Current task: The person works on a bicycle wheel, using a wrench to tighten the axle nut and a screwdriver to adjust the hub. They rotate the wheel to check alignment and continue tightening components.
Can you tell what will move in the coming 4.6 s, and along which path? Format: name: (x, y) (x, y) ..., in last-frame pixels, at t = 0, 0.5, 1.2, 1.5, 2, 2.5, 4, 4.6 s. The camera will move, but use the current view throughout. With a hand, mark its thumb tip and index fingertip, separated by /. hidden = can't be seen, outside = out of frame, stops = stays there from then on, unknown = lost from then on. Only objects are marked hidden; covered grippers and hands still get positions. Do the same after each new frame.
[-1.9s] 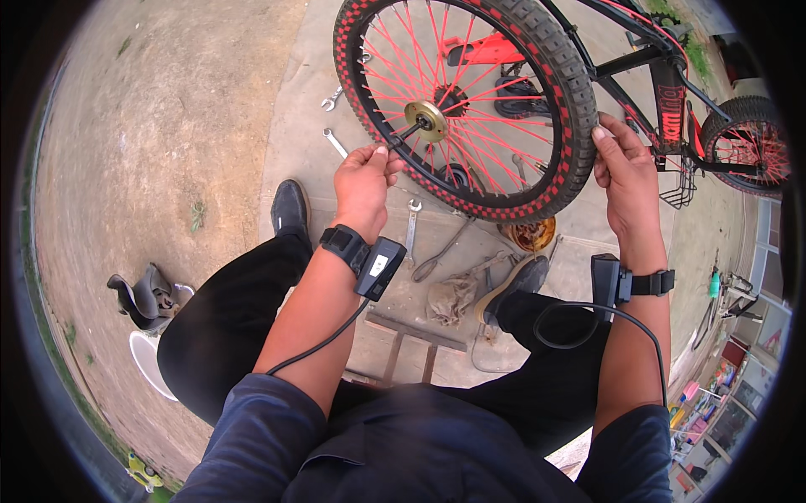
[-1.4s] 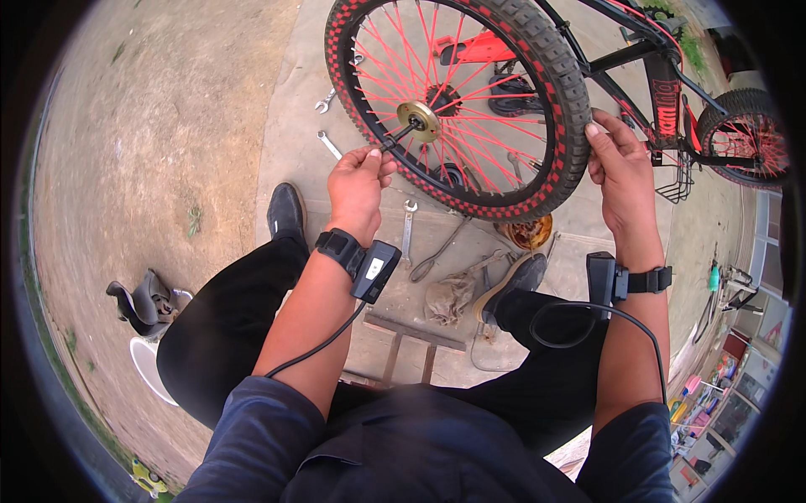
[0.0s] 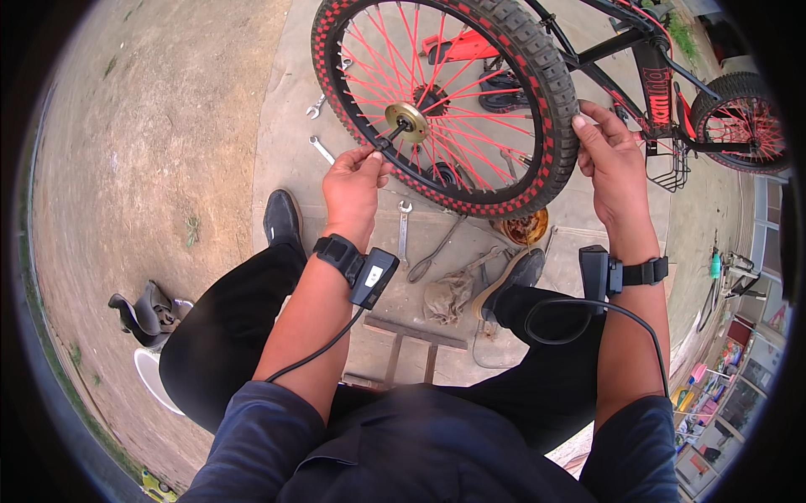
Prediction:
bicycle wheel with red spokes and checkered tire: (443, 101) (443, 100) (442, 101) (443, 101) (443, 101) (442, 102) (419, 113) (365, 162)
black threaded axle rod: (390, 137) (397, 131) (400, 130) (398, 129) (399, 130) (390, 133) (367, 140) (429, 146)
left hand: (376, 152)/(375, 149) (388, 139)/(389, 137) (393, 132)/(393, 133) (396, 136)/(389, 131) (387, 130)/(398, 151) (377, 132)/(389, 152) (323, 133)/(324, 135) (237, 67)/(272, 97)
right hand: (575, 117)/(574, 107) (574, 118)/(574, 108) (575, 119)/(573, 109) (574, 120)/(573, 109) (572, 120)/(571, 109) (561, 128)/(564, 114) (492, 173)/(504, 135) (416, 260)/(435, 203)

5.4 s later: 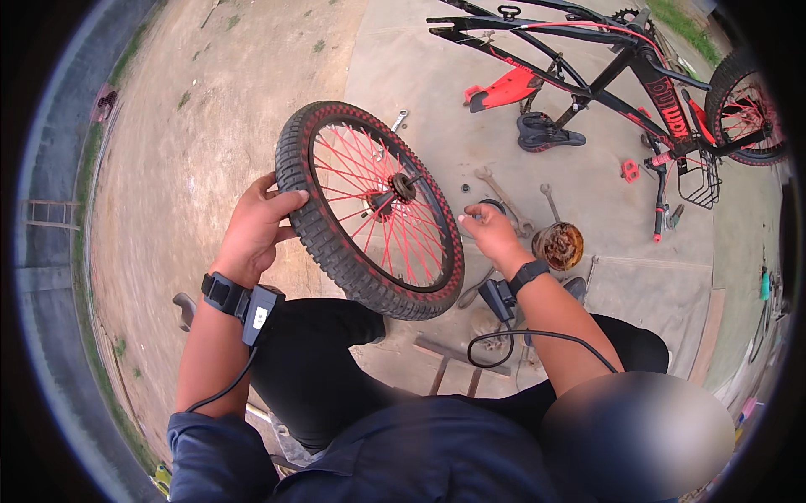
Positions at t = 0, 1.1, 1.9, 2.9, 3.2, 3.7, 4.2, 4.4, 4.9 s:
bicycle wheel with red spokes and checkered tire: (370, 209) (336, 205) (346, 172) (470, 163) (469, 162) (466, 165) (460, 162) (456, 159) (440, 154)
black threaded axle rod: (393, 194) hidden (323, 192) (380, 225) (375, 237) (413, 206) (411, 202) (412, 201) (410, 195)
left hand: (302, 189)/(292, 176) (264, 199)/(262, 190) (313, 127)/(328, 122) (343, 227)/(349, 221) (344, 239)/(345, 236) (365, 210)/(366, 204) (369, 205)/(370, 199) (373, 203)/(374, 197) (379, 197)/(380, 190)
right hand: (458, 219)/(463, 214) (383, 212)/(388, 194) (340, 256)/(372, 188) (490, 218)/(552, 194) (487, 216)/(549, 194) (493, 235)/(541, 196) (477, 224)/(534, 195) (472, 239)/(515, 199) (443, 254)/(472, 220)

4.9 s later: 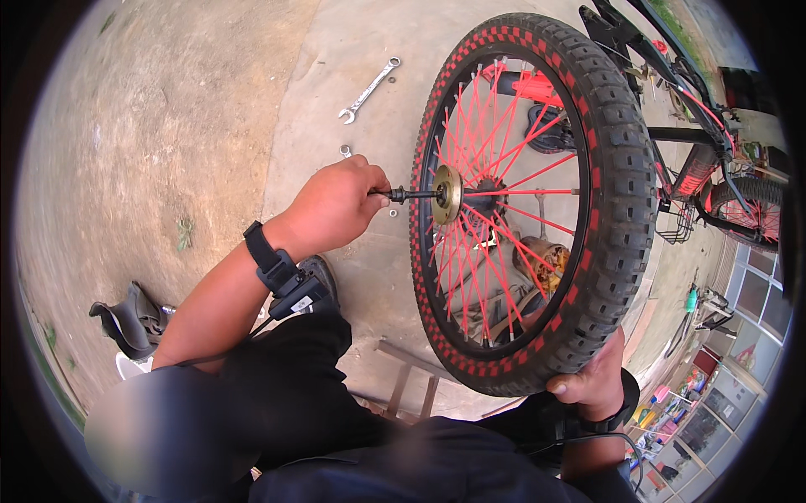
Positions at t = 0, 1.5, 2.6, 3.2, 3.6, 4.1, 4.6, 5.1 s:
bicycle wheel with red spokes and checkered tire: (529, 204) (525, 209) (385, 184) (362, 184) (318, 191) (326, 177) (363, 157) (369, 156)
black threaded axle rod: (411, 194) (411, 191) (475, 195) (452, 195) (417, 191) (401, 161) (393, 142) (391, 145)
left hand: (378, 203)/(381, 192) (400, 195)/(400, 189) (370, 194)/(372, 197) (291, 132)/(325, 131) (205, 151)/(253, 116) (194, 238)/(225, 191) (274, 237)/(279, 207) (293, 236)/(297, 213)
right hand: (542, 392)/(549, 314) (512, 404)/(508, 321) (477, 203)/(472, 202) (455, 195)/(452, 192) (416, 194)/(415, 187) (402, 164)/(405, 157) (397, 144)/(402, 137) (393, 149)/(397, 142)

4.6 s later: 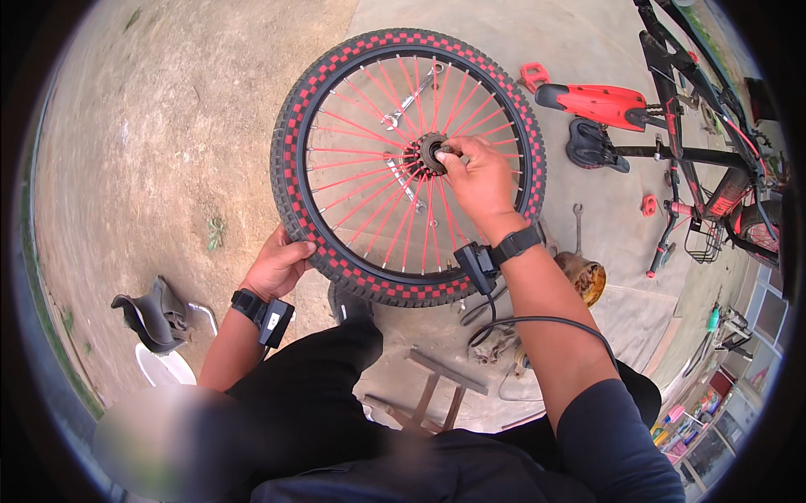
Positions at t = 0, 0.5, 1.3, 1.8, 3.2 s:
bicycle wheel with red spokes and checkered tire: (408, 167) (413, 165) (414, 166) (416, 165) (579, 418)
black threaded axle rod: (441, 153) (436, 155) (433, 164) (428, 176) (428, 176)
left hand: (313, 245)/(318, 214) (330, 244)/(335, 219) (331, 247)/(328, 225) (333, 251)/(330, 228) (584, 439)/(600, 431)
right hand: (443, 155)/(449, 148) (438, 159)/(442, 152) (434, 171)/(438, 160) (473, 203)/(474, 184) (677, 388)/(648, 380)

